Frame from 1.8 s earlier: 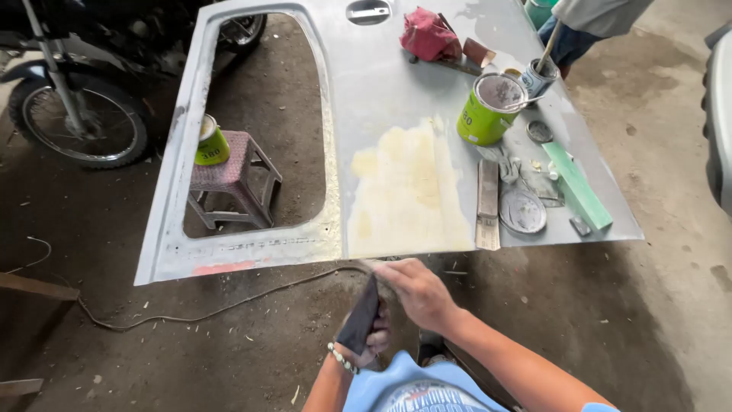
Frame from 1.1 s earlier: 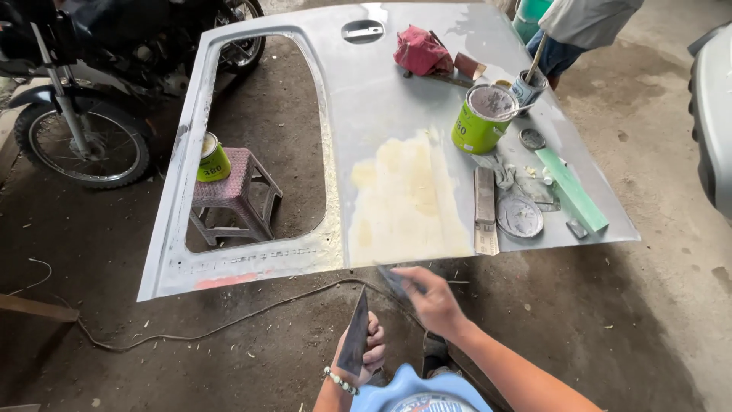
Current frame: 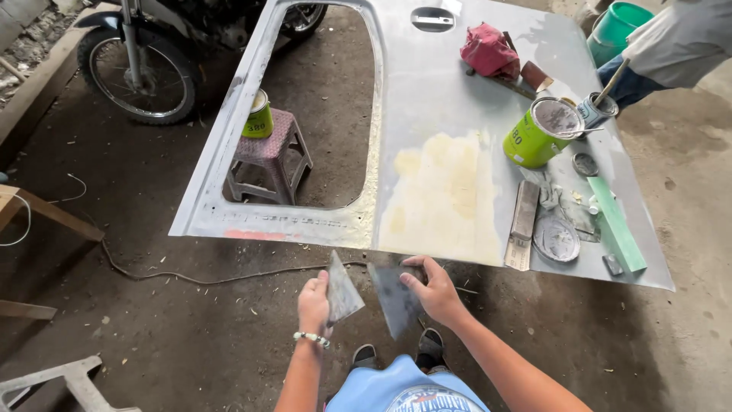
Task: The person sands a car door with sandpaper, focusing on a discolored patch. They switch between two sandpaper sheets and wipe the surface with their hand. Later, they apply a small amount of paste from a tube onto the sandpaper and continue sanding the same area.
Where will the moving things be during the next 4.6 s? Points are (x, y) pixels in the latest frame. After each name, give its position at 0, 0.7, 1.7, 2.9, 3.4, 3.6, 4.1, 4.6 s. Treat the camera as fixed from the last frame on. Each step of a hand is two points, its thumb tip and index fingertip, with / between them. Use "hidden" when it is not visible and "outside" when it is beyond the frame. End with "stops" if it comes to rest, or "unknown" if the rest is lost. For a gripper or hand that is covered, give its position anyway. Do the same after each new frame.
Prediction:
metal putty spreader: (342, 292) (307, 294) (358, 324) (380, 289) (418, 246) (432, 227) (503, 150) (483, 136)
metal putty spreader: (395, 298) (371, 336) (381, 280) (402, 282) (422, 319) (448, 285) (476, 250) (493, 223)
left hand: (323, 276)/(331, 287) (290, 281)/(293, 297) (337, 298)/(338, 300) (350, 301)/(345, 286) (373, 278)/(374, 285) (379, 260)/(376, 276) (433, 230)/(427, 198) (436, 213)/(431, 194)
right hand: (402, 280)/(406, 269) (385, 303)/(375, 299) (397, 260)/(396, 264) (408, 296)/(403, 285) (427, 293)/(427, 298) (456, 263)/(448, 261) (484, 246)/(481, 240) (494, 217)/(501, 212)

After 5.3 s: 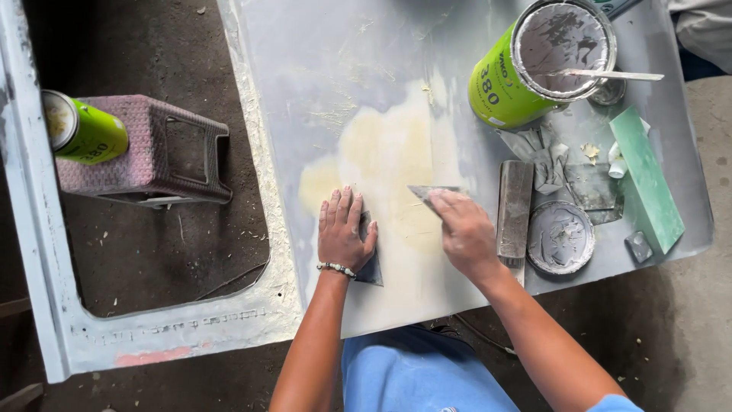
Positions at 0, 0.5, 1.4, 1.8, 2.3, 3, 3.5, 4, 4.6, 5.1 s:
metal putty spreader: (435, 199) (437, 273) (429, 249) (396, 245) (366, 235) (446, 199) (451, 172) (424, 198) (425, 200) (425, 210)
left hand: (373, 224)/(358, 194) (402, 224)/(405, 226) (396, 247)/(397, 249) (380, 257)/(379, 270) (350, 251)/(363, 266) (380, 224)/(374, 203) (385, 238)/(368, 204) stops
right hand: (446, 217)/(431, 194) (446, 257)/(438, 252) (435, 251)/(426, 243) (465, 211)/(442, 207) (438, 209)/(459, 184) (462, 198)/(450, 190) (465, 187)/(458, 166) (425, 213)/(410, 191) (427, 217)/(402, 194) (425, 229)/(400, 206)

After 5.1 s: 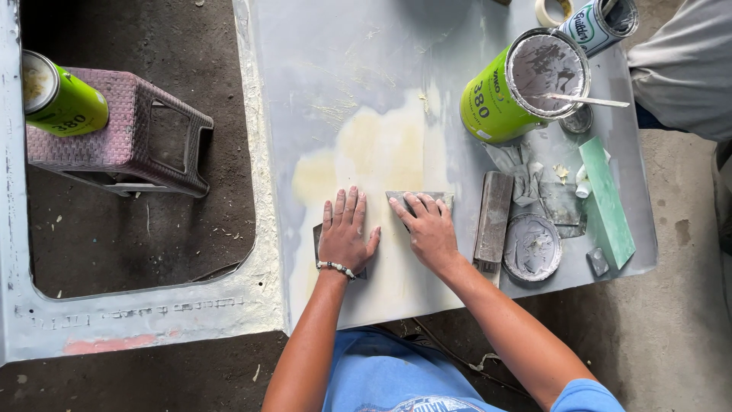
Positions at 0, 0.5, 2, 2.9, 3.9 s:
metal putty spreader: (416, 206) (417, 216) (419, 264) (414, 221) (427, 197)
right hand: (414, 225)/(393, 200) (413, 236)/(392, 211) (417, 286)/(395, 261) (418, 235)/(394, 213) (432, 209)/(407, 185)

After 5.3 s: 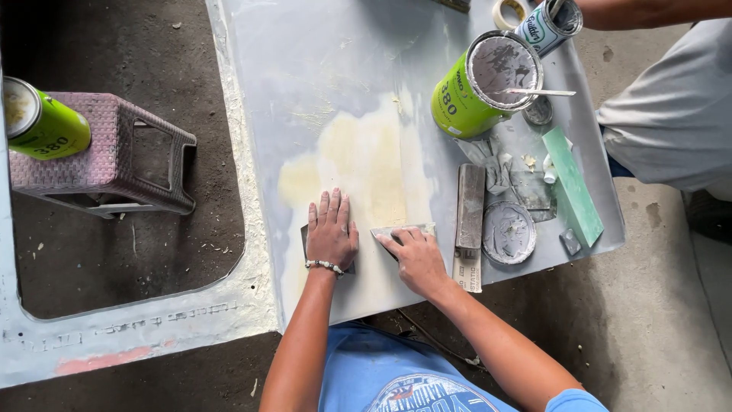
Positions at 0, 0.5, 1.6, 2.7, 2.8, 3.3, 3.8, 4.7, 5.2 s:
metal putty spreader: (401, 239) (405, 239) (394, 237) (408, 236) (408, 237) (409, 235) (396, 235) (416, 241) (415, 180)
right hand: (404, 255)/(380, 235) (408, 248)/(383, 233) (403, 246)/(380, 232) (420, 244)/(397, 234) (420, 246)/(397, 234) (418, 241)/(395, 228) (404, 245)/(380, 230) (426, 232)/(422, 227) (426, 169)/(423, 165)

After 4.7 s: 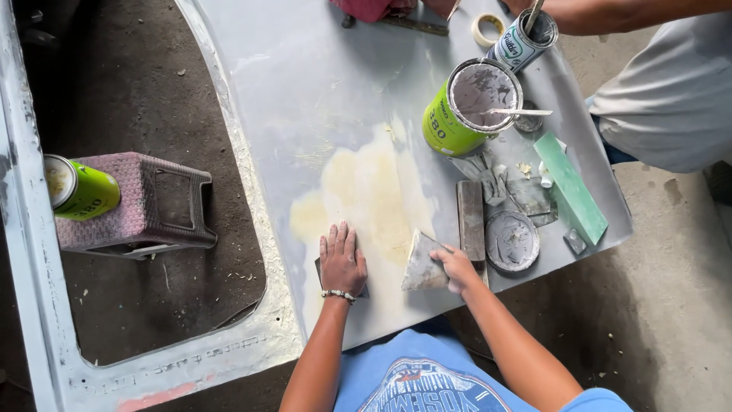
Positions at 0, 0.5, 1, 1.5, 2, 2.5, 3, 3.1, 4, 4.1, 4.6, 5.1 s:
metal putty spreader: (337, 274) (337, 274) (344, 266) (349, 277) (348, 261) (290, 260) (223, 315) (219, 322) (256, 298) (243, 295) (232, 308) (254, 312)
metal putty spreader: (424, 263) (416, 205) (421, 236) (422, 237) (401, 302) (384, 298) (217, 280) (215, 281) (277, 292) (307, 327) (304, 311) (274, 354)
left hand: (359, 253)/(352, 229) (357, 253)/(352, 228) (358, 291)/(319, 258) (329, 271)/(332, 272) (323, 266)/(324, 265) (260, 281)/(260, 278) (190, 353)/(183, 347) (184, 360)/(177, 355) (239, 303)/(248, 303) (219, 310)/(232, 304) (216, 323)/(216, 318) (256, 344)/(258, 330)
right hand: (432, 254)/(428, 248) (425, 194)/(422, 190) (433, 225)/(434, 209) (438, 231)/(436, 217) (414, 294)/(401, 276) (399, 316)/(385, 294) (244, 285)/(219, 279) (220, 281)/(213, 278) (262, 269)/(279, 290) (273, 304)/(297, 299) (304, 312)/(286, 303) (292, 338)/(262, 337)

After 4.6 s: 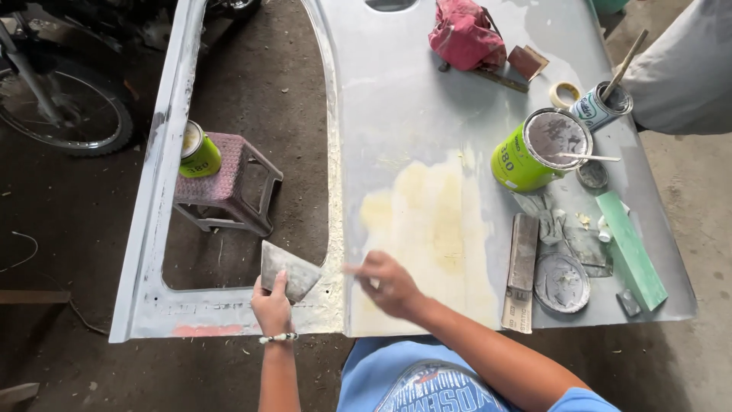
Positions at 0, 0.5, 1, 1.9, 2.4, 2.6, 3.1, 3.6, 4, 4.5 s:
metal putty spreader: (288, 272) (309, 278) (307, 280) (341, 293) (377, 279) (382, 270) (388, 271) stops
metal putty spreader: (361, 272) (331, 298) (327, 319) (377, 285) (442, 272) (451, 289) (456, 276) (454, 284) (455, 275) (455, 266)
left hand: (280, 272)/(280, 269) (312, 294)/(315, 284) (311, 264)/(326, 261) (326, 262)/(347, 265) (357, 259)/(355, 267) (363, 256)/(362, 263) (370, 257)/(364, 261) stops
right hand: (361, 273)/(348, 261) (348, 291)/(326, 279) (353, 339)/(320, 338) (364, 267)/(376, 263) (447, 280)/(445, 272) (449, 308)/(439, 288) (456, 297)/(444, 267) (457, 305)/(440, 276) (459, 296)/(443, 267) (457, 286)/(441, 257)

